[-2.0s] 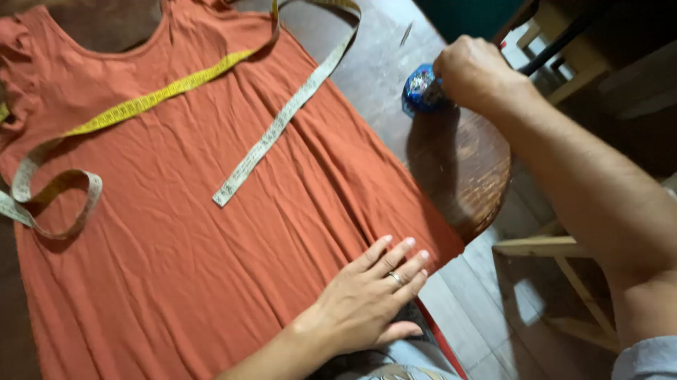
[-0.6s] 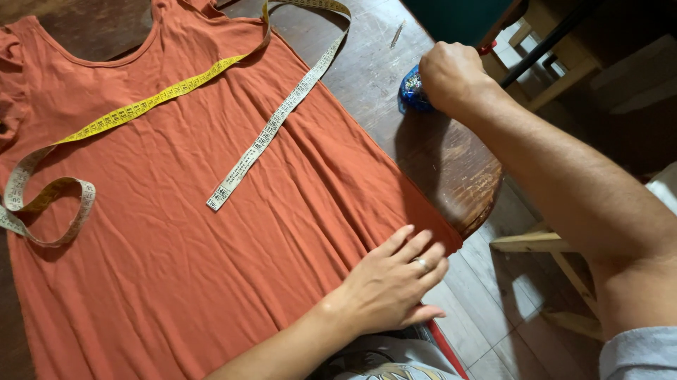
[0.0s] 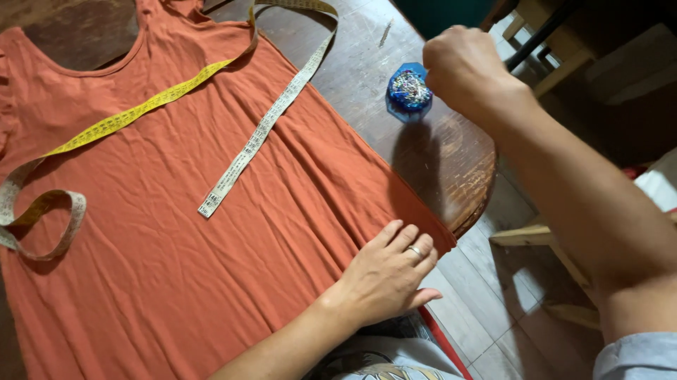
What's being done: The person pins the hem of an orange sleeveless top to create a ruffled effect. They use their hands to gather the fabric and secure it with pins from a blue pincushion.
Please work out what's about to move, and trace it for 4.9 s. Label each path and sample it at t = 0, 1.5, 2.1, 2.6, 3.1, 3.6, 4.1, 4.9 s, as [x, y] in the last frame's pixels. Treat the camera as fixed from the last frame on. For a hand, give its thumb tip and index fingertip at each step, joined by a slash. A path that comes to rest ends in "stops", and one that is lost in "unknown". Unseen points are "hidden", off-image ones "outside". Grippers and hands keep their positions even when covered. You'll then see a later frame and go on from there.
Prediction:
orange sleeveless top: [190, 211] [196, 211] [195, 214] [193, 221] [193, 224] [194, 223] [195, 224] [196, 231]
white-headed sewing pin: hidden [446, 235] [442, 240] [449, 246] [429, 248] [428, 251] [483, 231] [412, 264]
left hand: [442, 298]/[432, 251] [428, 318]/[447, 246] [429, 322]/[446, 244] [411, 349]/[429, 267] [415, 343]/[429, 260] [416, 342]/[430, 258] [413, 342]/[432, 265] [395, 360]/[409, 280]
right hand: [450, 73]/[455, 79] [453, 240]/[452, 234] [450, 246]/[446, 242] [456, 253]/[456, 250] [435, 254]/[435, 251] [437, 258]/[433, 254] [491, 237]/[492, 236] [419, 268]/[419, 267]

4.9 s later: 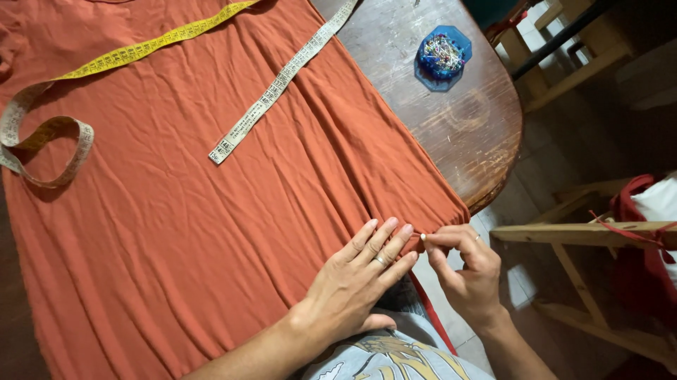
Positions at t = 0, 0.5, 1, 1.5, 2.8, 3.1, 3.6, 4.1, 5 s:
white-headed sewing pin: [423, 237] [426, 237] [424, 237] [454, 231] [413, 248] [416, 245] [423, 241] [433, 240] [407, 252]
left hand: [393, 330]/[418, 252] [395, 333]/[419, 254] [398, 333]/[419, 253] [410, 324]/[426, 246] [394, 328]/[411, 252] [390, 327]/[413, 252] [387, 327]/[415, 252] [396, 327]/[419, 251] [365, 327]/[383, 278]
right hand: [430, 242]/[430, 241] [433, 243]/[432, 239] [430, 247]/[429, 242] [459, 238]/[461, 235] [421, 258]/[420, 253] [425, 254]/[422, 249] [431, 248]/[429, 246] [438, 248]/[439, 246] [415, 258]/[413, 257]

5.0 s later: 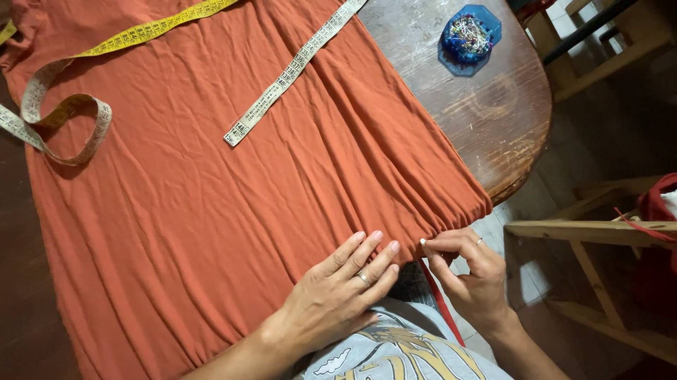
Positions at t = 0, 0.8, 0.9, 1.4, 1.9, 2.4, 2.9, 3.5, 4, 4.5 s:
white-headed sewing pin: [422, 242] [421, 241] [410, 246] [425, 240] [406, 257] [399, 255] [407, 250] [399, 254] [385, 261] [394, 254]
left hand: [376, 315]/[396, 268] [389, 321]/[418, 248] [386, 319]/[413, 247] [390, 322]/[417, 250] [374, 337]/[394, 263] [378, 328]/[398, 257] [378, 331]/[400, 261] [361, 335]/[386, 269] [366, 334]/[392, 262] [368, 334]/[392, 263]
right hand: [430, 249]/[428, 247] [431, 250]/[428, 248] [418, 257]/[415, 252] [432, 247]/[429, 246] [415, 268]/[412, 263] [405, 266]/[405, 260] [417, 259]/[413, 256] [406, 263]/[406, 258] [392, 271]/[390, 265] [401, 266]/[399, 260]

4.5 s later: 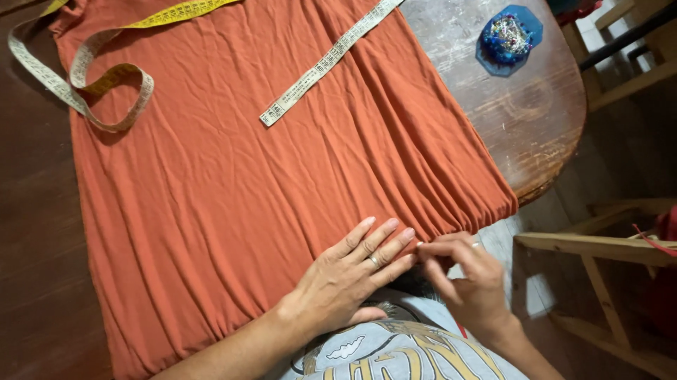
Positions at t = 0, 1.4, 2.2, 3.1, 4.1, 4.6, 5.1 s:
white-headed sewing pin: [419, 244] [387, 259] [380, 261] [359, 272] [348, 283] stops
left hand: [385, 321]/[417, 252] [362, 325]/[391, 262] [356, 327]/[380, 267] [345, 328]/[362, 272] [322, 341]/[342, 289] [327, 337]/[344, 282] [328, 338]/[342, 283]
right hand: [425, 256]/[424, 250] [394, 270]/[392, 263] [389, 272]/[386, 265] [368, 278]/[366, 274] [355, 289]/[353, 286] [354, 285]/[350, 279] [352, 286]/[350, 281]

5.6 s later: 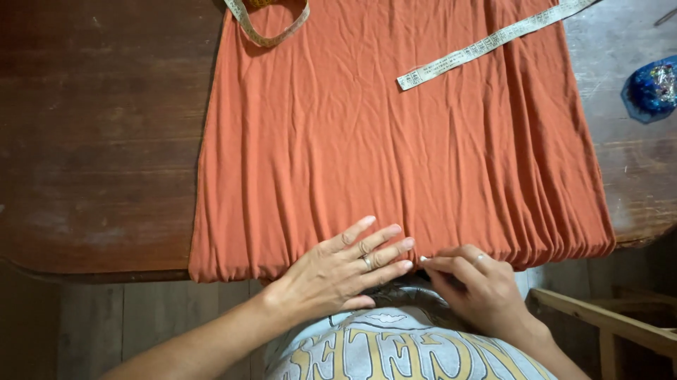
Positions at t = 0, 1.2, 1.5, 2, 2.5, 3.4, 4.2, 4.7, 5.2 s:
orange sleeveless top: [396, 110] [394, 110] [392, 110] [390, 111] [391, 113] [383, 115] [378, 118] [364, 125] [360, 129]
left hand: [371, 306]/[413, 261] [373, 306]/[410, 260] [366, 309]/[402, 264] [352, 306]/[387, 262] [351, 304]/[386, 259] [328, 307]/[358, 264] [336, 315]/[358, 267] [335, 308]/[338, 277] [352, 302]/[343, 266]
right hand: [427, 268]/[427, 260] [430, 265]/[432, 264] [420, 266]/[425, 264] [399, 261]/[399, 259] [390, 264]/[389, 261] [367, 269]/[366, 261] [394, 272]/[394, 264] [334, 281]/[327, 268] [325, 289]/[317, 270]

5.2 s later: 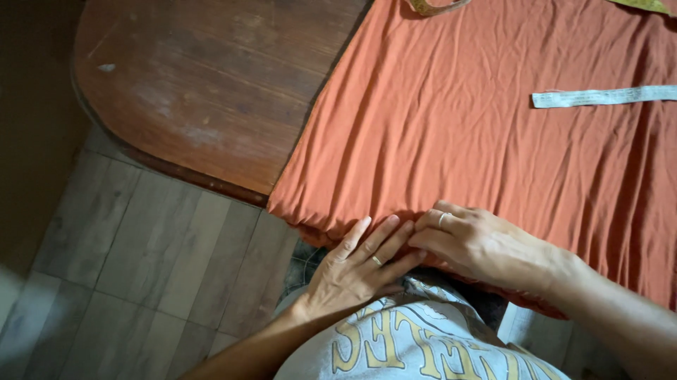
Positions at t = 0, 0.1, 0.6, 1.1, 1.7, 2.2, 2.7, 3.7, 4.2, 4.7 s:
orange sleeveless top: [512, 123] [511, 122] [519, 127] [504, 127] [503, 123] [501, 125] [494, 127] [482, 130] [477, 134] [473, 135]
left hand: [411, 286]/[424, 248] [404, 285]/[423, 247] [409, 280]/[427, 248] [382, 284]/[409, 266] [383, 259]/[412, 254] [402, 272]/[423, 251] [393, 270]/[417, 269] [372, 276]/[383, 244] [388, 277]/[400, 255] [372, 277]/[367, 242]
right hand: [416, 262]/[411, 242] [423, 261]/[413, 240] [422, 252]/[420, 245] [446, 239]/[435, 229] [433, 260]/[420, 244] [420, 261]/[416, 248] [424, 259]/[413, 242] [401, 251]/[389, 244] [382, 243]/[372, 232] [366, 240]/[359, 235]

